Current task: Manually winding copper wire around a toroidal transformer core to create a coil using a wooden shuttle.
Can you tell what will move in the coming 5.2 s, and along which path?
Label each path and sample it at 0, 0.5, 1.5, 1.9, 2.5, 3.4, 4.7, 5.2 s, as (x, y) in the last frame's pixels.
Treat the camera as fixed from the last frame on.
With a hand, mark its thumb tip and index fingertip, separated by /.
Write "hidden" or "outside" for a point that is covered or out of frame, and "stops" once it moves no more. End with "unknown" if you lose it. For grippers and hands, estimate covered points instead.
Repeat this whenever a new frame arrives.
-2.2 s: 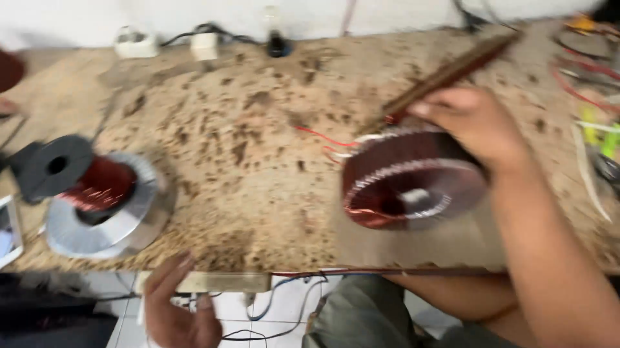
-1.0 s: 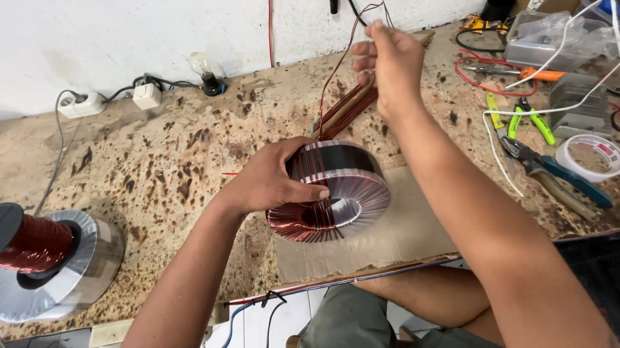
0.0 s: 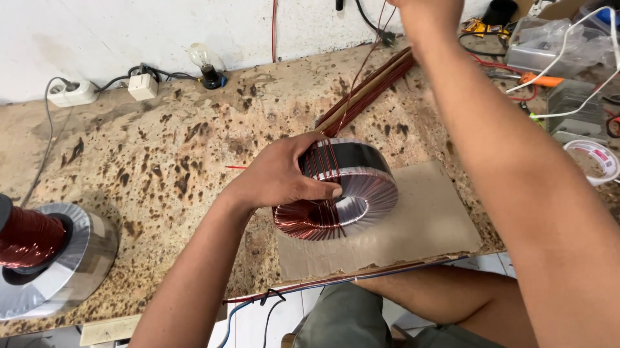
toroidal transformer core: (335, 189) (336, 189) (340, 186) (336, 188) (358, 203) (359, 206) (349, 197) (347, 196)
wooden shuttle wound with copper wire: (370, 89) (370, 89) (363, 100) (378, 106) stops
strand of copper wire: (370, 50) (367, 47) (371, 51) (357, 70) (398, 91) (413, 64) (410, 45) (433, 78)
left hand: (340, 200)/(334, 140) (338, 196)/(333, 152) (340, 197)/(336, 153) (340, 196)/(331, 141) (359, 238)/(357, 172) (353, 237)/(361, 182) (349, 210)/(345, 160) (348, 205)/(344, 155)
right hand: (380, 20)/(401, 8) (444, 5)/outside (351, 120)/(340, 98) (340, 115)/(337, 117) (417, 98)/(419, 90) (466, 39)/(466, 7) (446, 55)/(479, 25) (470, 68)/(486, 77)

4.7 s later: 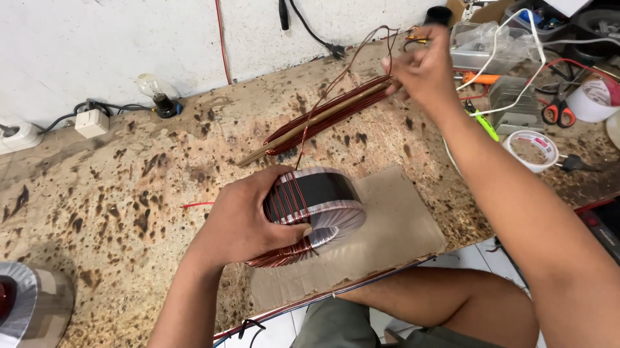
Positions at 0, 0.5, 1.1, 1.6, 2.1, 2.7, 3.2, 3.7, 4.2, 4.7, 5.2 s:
strand of copper wire: (354, 56) (380, 85) (359, 64) (358, 52) (352, 78) (369, 69) (350, 106) (371, 70) (341, 116) (367, 91) (362, 81)
left hand: (305, 229)/(297, 178) (304, 224)/(296, 173) (306, 223)/(295, 173) (306, 222)/(292, 169) (305, 220)/(290, 178) (306, 221)/(291, 175) (306, 218)/(288, 171) (304, 220)/(287, 177) (306, 218)/(288, 177) stops
right hand: (385, 64)/(410, 34) (409, 74)/(424, 81) (437, 33)/(402, 28) (411, 42)/(408, 18) (392, 79)/(400, 32) (414, 45)/(425, 47) (398, 141)/(394, 107) (432, 8)/(469, 29) (401, 149)/(386, 120) (389, 87)/(398, 81) (378, 126)/(364, 80)

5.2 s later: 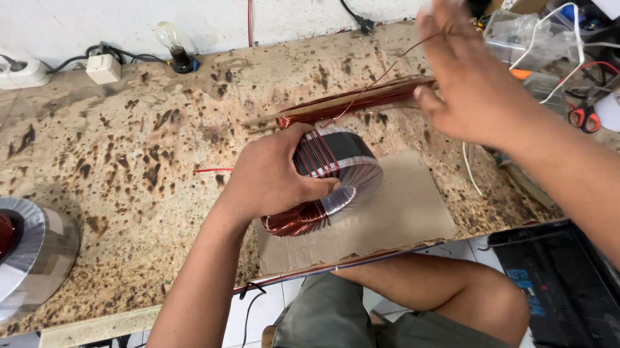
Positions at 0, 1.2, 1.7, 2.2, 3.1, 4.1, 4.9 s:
toroidal transformer core: (324, 182) (315, 184) (326, 188) (328, 228) (315, 173) (314, 177) (329, 174)
strand of copper wire: (402, 56) hidden (372, 109) (432, 180) (351, 63) (403, 149) (420, 200)
left hand: (336, 185)/(315, 149) (332, 186)/(315, 141) (339, 215)/(325, 157) (338, 286)/(323, 212) (320, 189)/(311, 131) (327, 186)/(309, 121) (328, 199)/(313, 121)
right hand: (418, 102)/(411, 52) (358, 156)/(367, 154) (339, 129)/(336, 136) (379, 207)/(365, 208) (338, 66)/(316, 68) (362, 175)/(339, 194) (350, 234)/(335, 251)

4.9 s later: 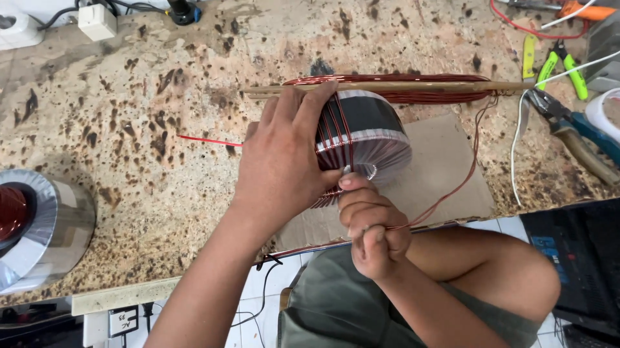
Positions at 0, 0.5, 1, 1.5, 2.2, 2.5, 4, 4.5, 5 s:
toroidal transformer core: (349, 148) (354, 144) (354, 150) (349, 148) (354, 143) (355, 147) (327, 140) (330, 144) (326, 140)
wooden shuttle wound with copper wire: (386, 89) (386, 89) (386, 89) (386, 89) (386, 89) (386, 89) hidden hidden (392, 286)
strand of copper wire: (460, 184) (459, 179) (504, 190) (477, 193) (444, 182) (451, 176) hidden hidden (333, 278)
left hand: (346, 176)/(331, 84) (349, 148)/(342, 86) (345, 139)/(338, 86) (345, 139)/(339, 85) (358, 163)/(331, 88) (343, 167)/(331, 89) (336, 123)/(311, 55) (337, 135)/(323, 70) (338, 124)/(316, 61)
right hand: (373, 221)/(355, 237) (372, 225)/(352, 231) (450, 232)/(410, 256) (419, 233)/(390, 255) (358, 211)/(344, 221) (376, 228)/(355, 220) unknown

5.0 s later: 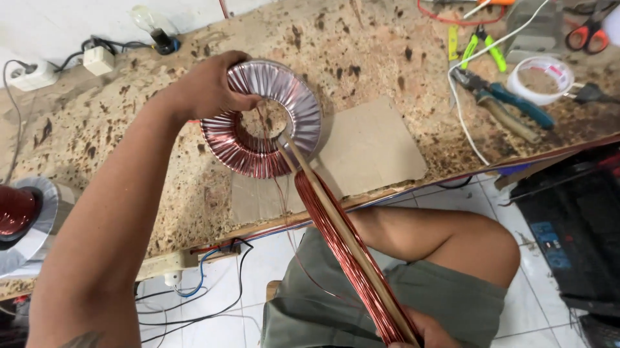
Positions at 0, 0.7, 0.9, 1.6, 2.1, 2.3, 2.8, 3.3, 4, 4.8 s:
toroidal transformer core: (263, 119) (270, 125) (270, 128) (261, 119) (269, 120) (267, 119) (267, 121) (249, 114) (244, 100) (256, 125)
wooden shuttle wound with copper wire: (351, 253) (291, 180) (263, 137) (303, 9) (276, 40) stops
strand of copper wire: (294, 246) (273, 202) (273, 202) (299, 49) (299, 31) (299, 22) (277, 26) (253, 4) (244, 2) outside
left hand: (264, 102)/(247, 56) (272, 135)/(253, 67) (275, 145)/(255, 76) (269, 145)/(247, 71) (274, 147)/(248, 71) (272, 143)/(246, 71) (277, 143)/(247, 71) (250, 124)/(242, 70) (244, 118)/(240, 65) (254, 120)/(246, 69)
right hand: (388, 346)/(375, 315) (327, 152)/(332, 142) (313, 76)/(315, 81) (322, 18)/(320, 43) unknown

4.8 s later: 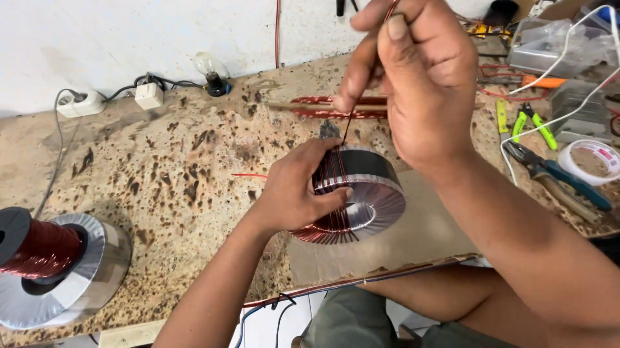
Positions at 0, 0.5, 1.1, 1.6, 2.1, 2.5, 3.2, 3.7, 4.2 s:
strand of copper wire: (373, 58) (386, 20) (429, 45) (397, 32) (444, 44) (469, 46) (474, 109) (458, 69) (464, 179)
right hand: (385, 33)/(363, 37) (386, 56)/(382, 40) (412, 63)/(403, 72) (410, 78)/(418, 65) (481, 97)/(504, 59) (519, 90)/(502, 73) (552, 135)/(523, 178) outside/(599, 5) (490, 204)/(518, 241)

